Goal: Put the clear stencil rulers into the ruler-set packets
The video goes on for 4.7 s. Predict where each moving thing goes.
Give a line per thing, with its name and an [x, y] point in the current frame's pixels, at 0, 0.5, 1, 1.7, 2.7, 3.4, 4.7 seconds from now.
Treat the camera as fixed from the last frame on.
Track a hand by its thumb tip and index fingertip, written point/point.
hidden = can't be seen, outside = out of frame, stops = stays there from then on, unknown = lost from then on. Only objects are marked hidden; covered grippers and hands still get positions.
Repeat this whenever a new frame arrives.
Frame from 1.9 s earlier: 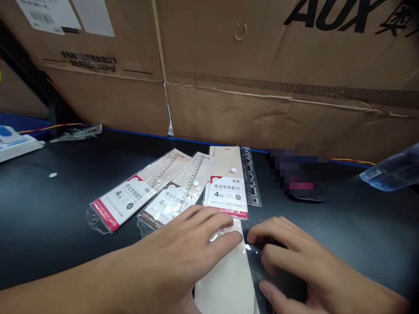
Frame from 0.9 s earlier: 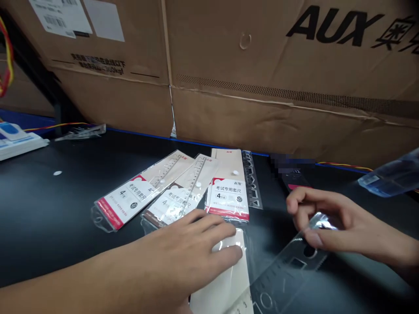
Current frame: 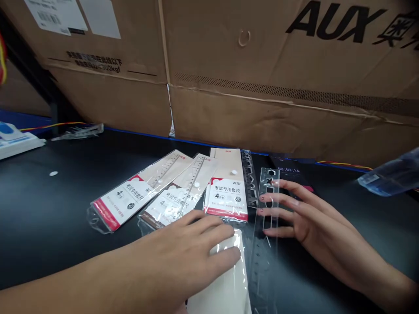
clear stencil ruler: [266, 234] [270, 219] [259, 211] [254, 193] [252, 180] stops
right hand: [287, 197]/[273, 182] [277, 199]/[274, 181] [268, 207]/[267, 182] [263, 236]/[249, 213] [263, 218]/[246, 200] [262, 212]/[245, 197] [262, 211]/[245, 194]

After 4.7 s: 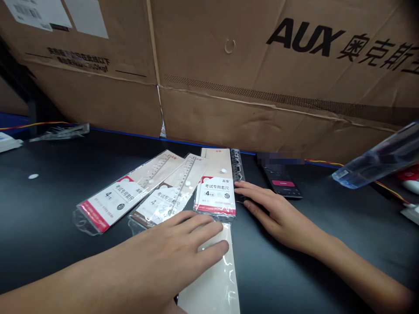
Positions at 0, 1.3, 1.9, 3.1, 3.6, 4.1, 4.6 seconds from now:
red-label ruler-set packet: [211, 285] [221, 287] [208, 254] [218, 184] [219, 181] stops
brown-label ruler-set packet: [170, 193] [170, 193] [170, 193] [183, 177] [167, 218] [141, 256] [174, 263]
clear stencil ruler: [182, 179] [182, 179] hidden hidden [182, 172] [176, 192] [178, 187]
left hand: outside/[231, 253] [207, 264]/[238, 272] [193, 183]/[192, 169] [204, 208]/[206, 186] [194, 192]/[180, 199] [184, 225]/[160, 229] [193, 226]/[164, 239]
right hand: [248, 205]/[233, 190] [246, 273]/[230, 214] [232, 285]/[215, 231] [235, 232]/[225, 207] [238, 226]/[225, 215] [240, 222]/[228, 213] [238, 244]/[226, 216]

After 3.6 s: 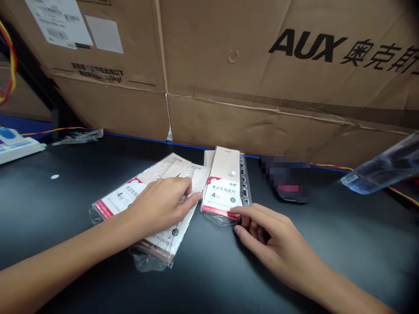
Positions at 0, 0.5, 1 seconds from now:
brown-label ruler-set packet: [173, 218] [149, 253] [180, 260]
clear stencil ruler: [187, 174] [182, 193] [183, 188]
left hand: [199, 193]/[185, 200] [189, 225]/[167, 228] [198, 225]/[171, 236]
right hand: [241, 228]/[228, 217] [243, 224]/[232, 215] [241, 245]/[229, 217]

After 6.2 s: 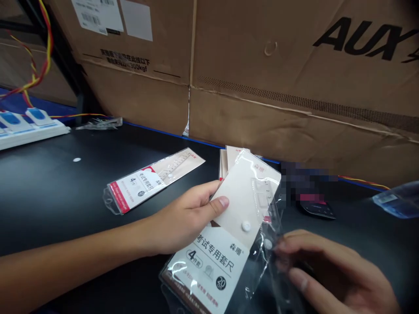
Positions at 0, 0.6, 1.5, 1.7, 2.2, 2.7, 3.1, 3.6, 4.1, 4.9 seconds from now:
brown-label ruler-set packet: [226, 231] [221, 197] [242, 192] [242, 192] [240, 185] stops
clear stencil ruler: [272, 235] [281, 206] [274, 202] [274, 196] [267, 195] [265, 192] [266, 190] [268, 191] [282, 208] [270, 194]
left hand: [239, 200]/[245, 199] [230, 201]/[219, 179] [239, 197]/[229, 182] [245, 247]/[244, 194] [238, 231]/[241, 199] [237, 229]/[239, 200] stops
right hand: [287, 264]/[283, 251] [282, 226]/[285, 194] [276, 221]/[277, 191] [275, 214]/[276, 187] [270, 232]/[269, 191] [272, 228]/[271, 192] [272, 225]/[263, 205] [271, 229]/[266, 212] [294, 231]/[282, 214] [285, 221]/[276, 216]

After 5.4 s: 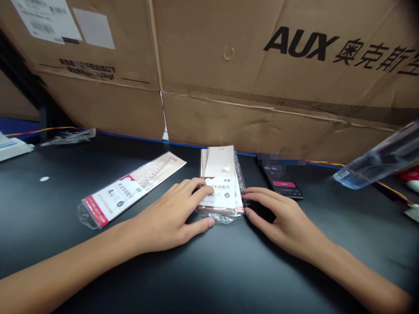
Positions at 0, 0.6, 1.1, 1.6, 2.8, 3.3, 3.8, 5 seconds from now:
brown-label ruler-set packet: [219, 181] [219, 181] [219, 181] [219, 181] [219, 181] [219, 181] [219, 181] [203, 184]
clear stencil ruler: [241, 183] [241, 182] [242, 181] [242, 181] [335, 249] [273, 232] [270, 232] [260, 224]
left hand: [212, 221]/[218, 196] [213, 220]/[219, 196] [213, 220]/[218, 196] [213, 220]/[217, 196] [213, 220]/[217, 197] [212, 220]/[218, 197] [211, 220]/[218, 196] [210, 231]/[206, 182]
right hand: [249, 211]/[241, 200] [251, 205]/[243, 195] [252, 204]/[243, 198] [253, 205]/[241, 200] [343, 179]/[340, 168] [263, 194]/[263, 185] [259, 205]/[248, 192] [268, 242]/[242, 202]

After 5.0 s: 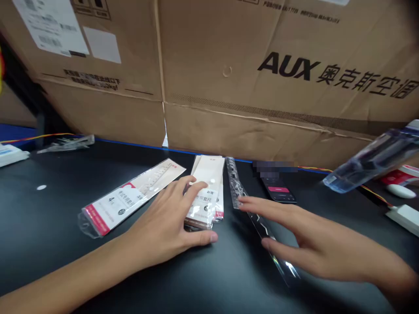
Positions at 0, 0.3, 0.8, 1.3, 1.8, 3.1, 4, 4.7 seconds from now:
clear stencil ruler: [261, 229] [253, 232] [234, 202] [233, 184] [232, 181] [230, 182] [232, 182] [232, 186]
left hand: [214, 236]/[209, 189] [214, 236]/[212, 196] [213, 232]/[218, 201] [214, 231]/[218, 204] [214, 233]/[219, 206] [206, 226]/[207, 191] [211, 229]/[212, 192] [154, 197]/[151, 195]
right hand: [269, 245]/[243, 207] [279, 264]/[251, 227] [247, 243]/[230, 214] [235, 220]/[225, 204] [235, 209]/[224, 198] [224, 208]/[220, 194] [230, 198]/[226, 188] [231, 202]/[227, 188]

